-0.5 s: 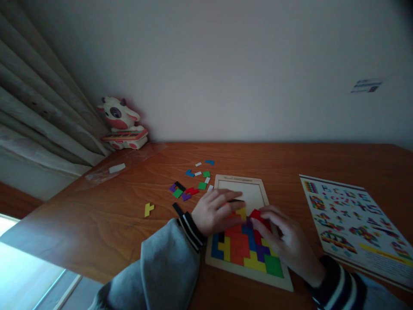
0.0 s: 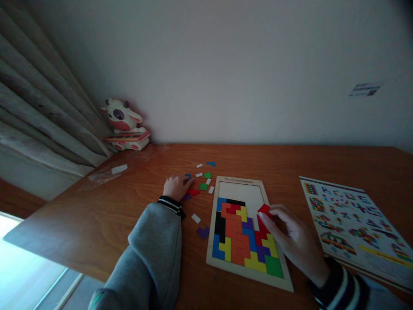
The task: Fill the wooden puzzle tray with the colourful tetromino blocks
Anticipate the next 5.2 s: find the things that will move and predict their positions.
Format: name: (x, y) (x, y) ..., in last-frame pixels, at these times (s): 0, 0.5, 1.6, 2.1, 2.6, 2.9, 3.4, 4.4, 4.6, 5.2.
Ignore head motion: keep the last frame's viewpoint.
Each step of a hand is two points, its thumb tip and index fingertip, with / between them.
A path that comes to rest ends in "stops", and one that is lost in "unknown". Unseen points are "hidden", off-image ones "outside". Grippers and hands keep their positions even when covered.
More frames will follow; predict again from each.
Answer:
red tetromino block: (265, 210) (271, 206) (260, 218) (230, 192) (235, 204) (236, 205) (237, 206) (247, 222) (254, 217) (260, 210)
blue tetromino block: (188, 176) (195, 176) (260, 232) (273, 213) (264, 207) (255, 214) (253, 220) stops
left hand: (193, 179)/(190, 181) (199, 181)/(195, 173) (258, 252)/(265, 226) (228, 193)/(224, 187) (235, 206)/(240, 201) (235, 205)/(237, 205) (237, 207)/(236, 207) (247, 226)/(248, 220) (246, 223)/(248, 215) (240, 218)/(244, 214)
right hand: (263, 217)/(263, 221) (267, 213)/(266, 216) (260, 236)/(259, 239) (270, 217)/(278, 220) (266, 213)/(264, 204) (257, 212)/(252, 208) (254, 215)/(251, 216) (252, 228)/(249, 219) (259, 221)/(256, 216) (264, 210)/(262, 210)

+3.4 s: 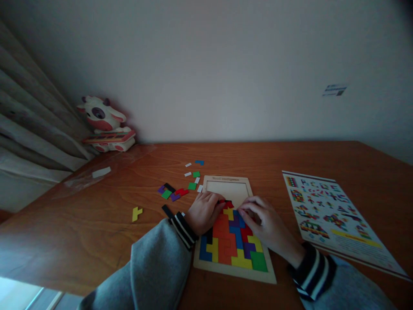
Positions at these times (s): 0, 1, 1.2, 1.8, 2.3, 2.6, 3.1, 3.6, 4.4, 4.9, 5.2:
red tetromino block: (225, 203) (233, 218) (240, 212) (246, 205) stops
red tetromino block: (182, 192) (182, 192) (182, 192) (182, 192) (182, 192) (182, 192) (182, 192) (181, 192) (213, 209) (235, 212) (252, 199)
left hand: (224, 204)/(224, 205) (233, 222)/(235, 217) (233, 220)/(235, 211) (228, 215)/(231, 211) (228, 216)/(230, 212) (206, 191)/(210, 187) (187, 199)/(186, 191) (189, 197)/(191, 186) (216, 217)/(221, 202) (233, 235)/(239, 220) (221, 215)/(222, 208)
right hand: (241, 211)/(238, 212) (239, 224)/(236, 215) (245, 216)/(242, 212) (250, 205)/(248, 206) (251, 206)/(249, 207) (253, 205)/(250, 205) (252, 206)/(250, 204) (256, 202)/(254, 200) (247, 218)/(243, 209) (244, 218)/(242, 212) (258, 202)/(255, 197)

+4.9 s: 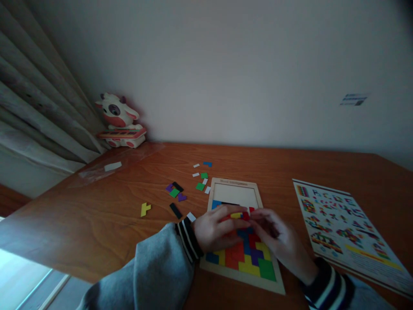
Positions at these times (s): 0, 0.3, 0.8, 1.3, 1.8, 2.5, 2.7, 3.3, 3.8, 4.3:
red tetromino block: (246, 215) (262, 204) (263, 196) (256, 198) (253, 204) (256, 205) stops
green square block: (200, 187) (200, 187) (200, 187) (200, 187) (200, 187) (201, 186) (200, 187) (240, 198) (249, 210) (250, 211)
left hand: (242, 239)/(248, 224) (229, 217)/(230, 210) (229, 219)/(231, 213) (229, 220)/(231, 214) (228, 219)/(231, 212) (203, 189)/(204, 182) (203, 190)/(202, 184) (241, 194)/(239, 195) (248, 220)/(250, 216) (222, 208)/(224, 205)
right hand: (253, 223)/(251, 217) (267, 207)/(264, 203) (265, 198)/(269, 198) (257, 201)/(253, 198) (263, 214)/(250, 204) (258, 211)/(253, 204) (259, 210)/(253, 202) (260, 207)/(255, 201) (261, 207)/(255, 200) (257, 213)/(249, 209)

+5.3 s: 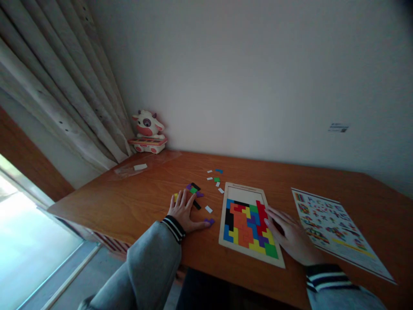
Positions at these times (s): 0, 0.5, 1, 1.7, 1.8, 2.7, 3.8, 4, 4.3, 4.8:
green square block: (217, 179) (217, 179) hidden hidden hidden (207, 198) stops
yellow T-shaped block: (176, 197) hidden hidden (194, 189) (193, 190) hidden hidden hidden (190, 192) hidden
purple tetromino block: (189, 187) (189, 184) (192, 180) (198, 173) (204, 173) stops
purple tetromino block: (210, 222) (218, 204) (219, 197) (214, 209) (212, 212) stops
blue L-shaped block: (219, 171) (219, 171) (220, 170) (215, 186) (213, 189) hidden (214, 193) (213, 191) (214, 194) (216, 193)
small white block: (221, 190) (221, 190) (221, 190) (214, 197) (213, 198) (218, 196) stops
left hand: (208, 225)/(195, 193) (219, 206)/(210, 183) (229, 182)/(224, 172) (220, 201)/(220, 189) (219, 202)/(218, 188) (209, 208)/(209, 189) (216, 200)/(216, 192) (217, 193)/(216, 187) (216, 197)/(217, 192) (211, 208)/(213, 196)
right hand: (268, 222)/(264, 211) (273, 218)/(269, 209) (274, 218)/(270, 209) (274, 221)/(269, 210) (274, 222)/(269, 211) (264, 203)/(261, 201) (268, 196)/(265, 196) stops

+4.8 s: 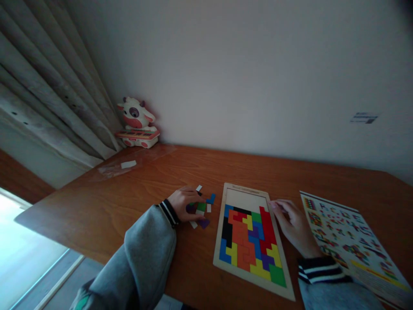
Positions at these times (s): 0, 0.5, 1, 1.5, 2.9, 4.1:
green square block: (202, 207) (202, 207) (202, 207) (209, 210) (213, 210) (218, 214)
left hand: (204, 219)/(207, 203) (202, 216)/(205, 204) (204, 216)/(206, 207) (206, 212)/(206, 211) (207, 209)/(210, 208) (217, 220)/(217, 206)

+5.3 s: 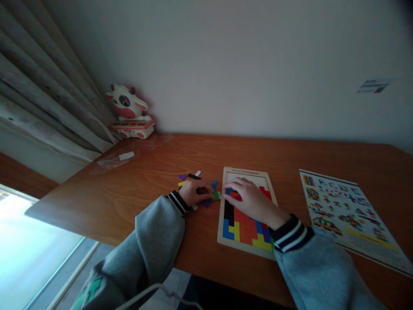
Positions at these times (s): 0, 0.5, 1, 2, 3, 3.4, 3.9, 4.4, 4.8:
green square block: (216, 195) (213, 194) (209, 195) (260, 168) (244, 178) (231, 181) (229, 185) stops
small white block: hidden hidden hidden (208, 174) (214, 170) (194, 159) (187, 159) (209, 169) (218, 176)
left hand: (214, 197)/(212, 193) (210, 186)/(207, 184) (208, 181)/(205, 181) (213, 176)/(212, 172) (216, 168)/(212, 165) (195, 157)/(193, 155) (188, 156)/(187, 155) (211, 168)/(208, 166) (220, 177)/(218, 174)
right hand: (224, 195)/(222, 191) (217, 197)/(215, 191) (212, 201)/(211, 192) (260, 171)/(256, 169) (249, 183)/(242, 180) (236, 180)/(229, 176) (237, 184)/(227, 183) (237, 181)/(235, 178) (241, 180)/(237, 178)

